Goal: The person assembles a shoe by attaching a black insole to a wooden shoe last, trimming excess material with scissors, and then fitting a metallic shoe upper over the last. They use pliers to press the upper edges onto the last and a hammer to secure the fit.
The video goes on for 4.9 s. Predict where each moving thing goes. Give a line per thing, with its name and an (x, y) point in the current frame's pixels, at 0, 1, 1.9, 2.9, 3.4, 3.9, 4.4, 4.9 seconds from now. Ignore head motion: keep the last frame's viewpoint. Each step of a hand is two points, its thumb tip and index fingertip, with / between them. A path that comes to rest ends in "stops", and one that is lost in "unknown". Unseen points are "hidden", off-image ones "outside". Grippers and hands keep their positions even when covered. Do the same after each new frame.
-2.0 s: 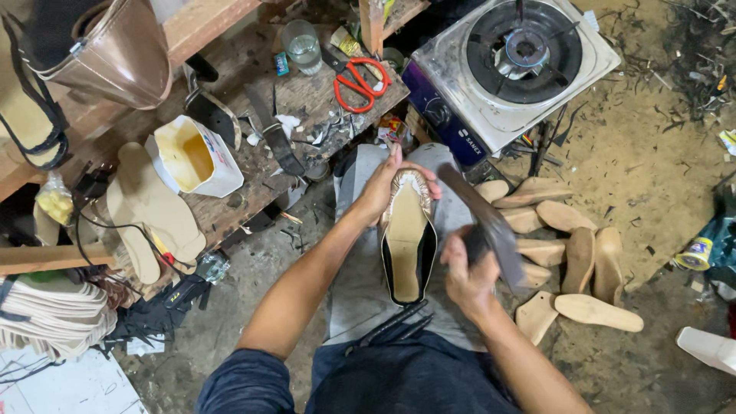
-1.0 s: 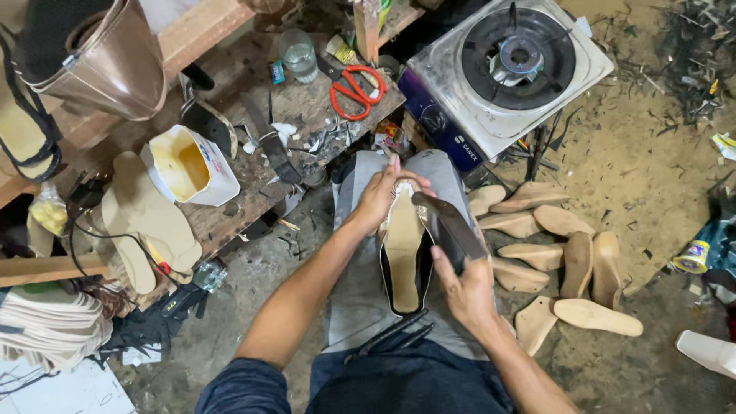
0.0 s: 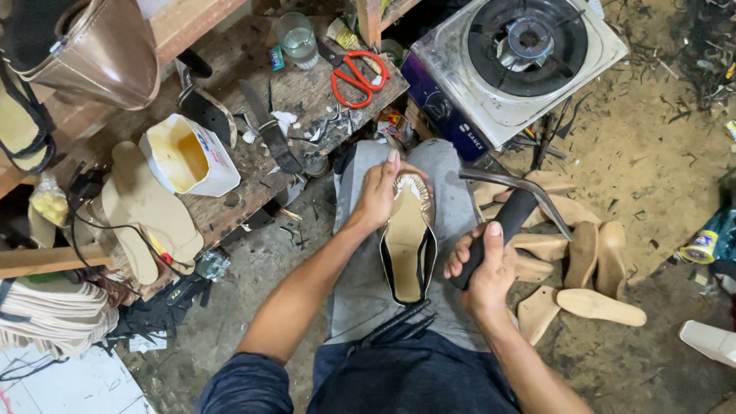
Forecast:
metallic bronze shoe on wooden last: (407, 239) (407, 241) (445, 216) (439, 224) (412, 211) (416, 216) (414, 151) (426, 160)
black-handled cobbler's hammer: (508, 221) (453, 232) hidden (478, 349) stops
black lasting pliers: (391, 329) (391, 329) (391, 329) (391, 329) (391, 329) (391, 329) (366, 325) (501, 249)
left hand: (392, 153)/(421, 177) (390, 150)/(425, 174) (351, 188)/(381, 138) (406, 223)/(406, 227) (417, 201)/(398, 154) (426, 195)/(410, 141) (430, 157)/(416, 93) (442, 188)/(438, 133)
right hand: (481, 228)/(468, 239) (443, 245)/(449, 237) (491, 265)/(472, 227) (443, 285)/(457, 268) (423, 193)/(430, 158) (439, 211)/(447, 185) (380, 324)/(386, 310) (479, 251)/(479, 242)

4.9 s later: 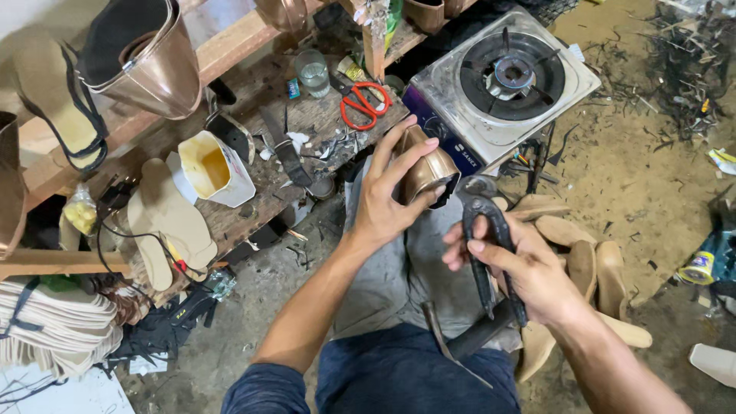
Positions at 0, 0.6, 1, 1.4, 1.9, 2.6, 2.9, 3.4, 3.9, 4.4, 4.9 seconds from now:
metallic bronze shoe on wooden last: (423, 167) (427, 159) (416, 151) (411, 160) (413, 227) (413, 240) (416, 241) (415, 241) (419, 243) (417, 244) (421, 215)
black lasting pliers: (490, 239) (476, 205) (453, 186) (439, 178) (418, 333) stops
left hand: (438, 193)/(433, 142) (439, 186)/(440, 137) (417, 170)/(427, 122) (416, 168)/(419, 118) (419, 214)/(398, 169) (407, 216)/(412, 182) (406, 210)/(418, 180) (405, 210)/(416, 181) (430, 246)/(421, 188) (426, 238)/(418, 189) (424, 235)/(426, 185)
right hand: (473, 249)/(473, 241) (458, 220)/(474, 229) (439, 201)/(438, 191) (423, 196)/(429, 189) (437, 220)/(442, 207) (430, 238)/(438, 246) (441, 256)/(448, 261) (436, 246)/(446, 253) (438, 230)/(453, 244) (420, 240)/(433, 199) (424, 225)/(434, 182)

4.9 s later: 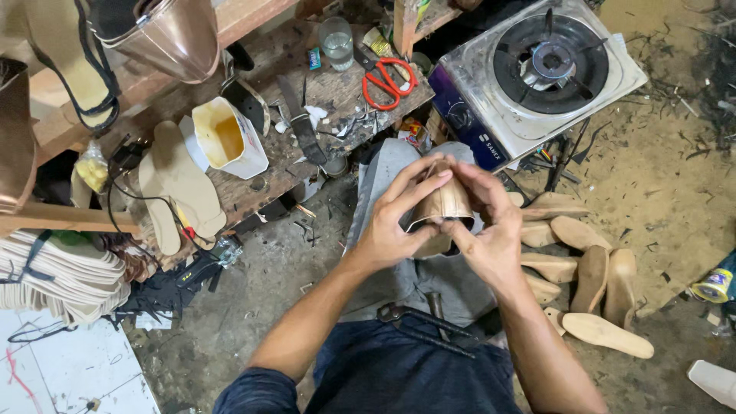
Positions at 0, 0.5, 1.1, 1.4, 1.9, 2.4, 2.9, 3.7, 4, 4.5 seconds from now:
metallic bronze shoe on wooden last: (439, 207) (433, 212) (431, 202) (408, 179) (415, 176) (426, 180) (433, 181) (421, 183) (422, 183) (422, 174)
black lasting pliers: (423, 325) (423, 325) (423, 325) (423, 325) (423, 325) (434, 283) (462, 220) (431, 243) (424, 238) (431, 224)
left hand: (440, 228)/(449, 176) (439, 232)/(410, 169) (426, 226)/(449, 200) (415, 204)/(381, 159) (388, 190)/(356, 167) (423, 201)/(423, 163) (415, 199)/(431, 168) (392, 212)/(403, 188) (394, 209)/(405, 185) (411, 195)/(408, 166)
right hand: (441, 217)/(457, 173) (445, 242)/(457, 215) (441, 227)/(463, 184) (439, 209)/(460, 168) (425, 278)/(430, 271) (418, 300)/(428, 292) (446, 223)/(452, 229) (419, 250)/(425, 242) (418, 245)/(432, 240) (437, 240)/(442, 230)

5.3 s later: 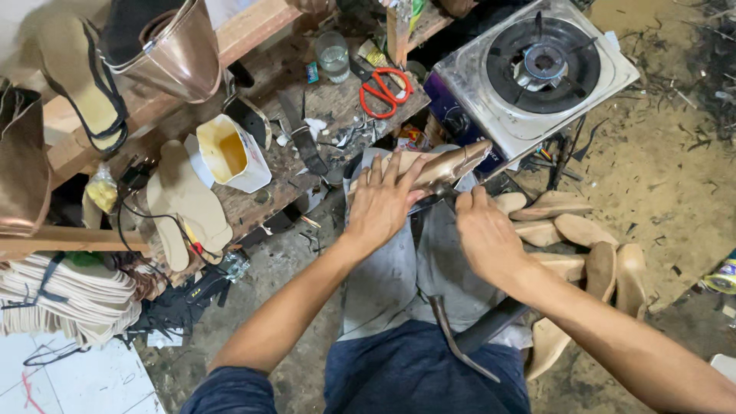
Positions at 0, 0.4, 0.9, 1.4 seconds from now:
black lasting pliers: (453, 198) (462, 191) (465, 194) (442, 245)
left hand: (420, 194)/(421, 154) (430, 185)/(436, 147) (438, 180)/(443, 148) (444, 176)/(449, 150)
right hand: (472, 226)/(470, 209) (476, 216)/(477, 204) (484, 213)/(480, 201) (451, 261)/(451, 248)

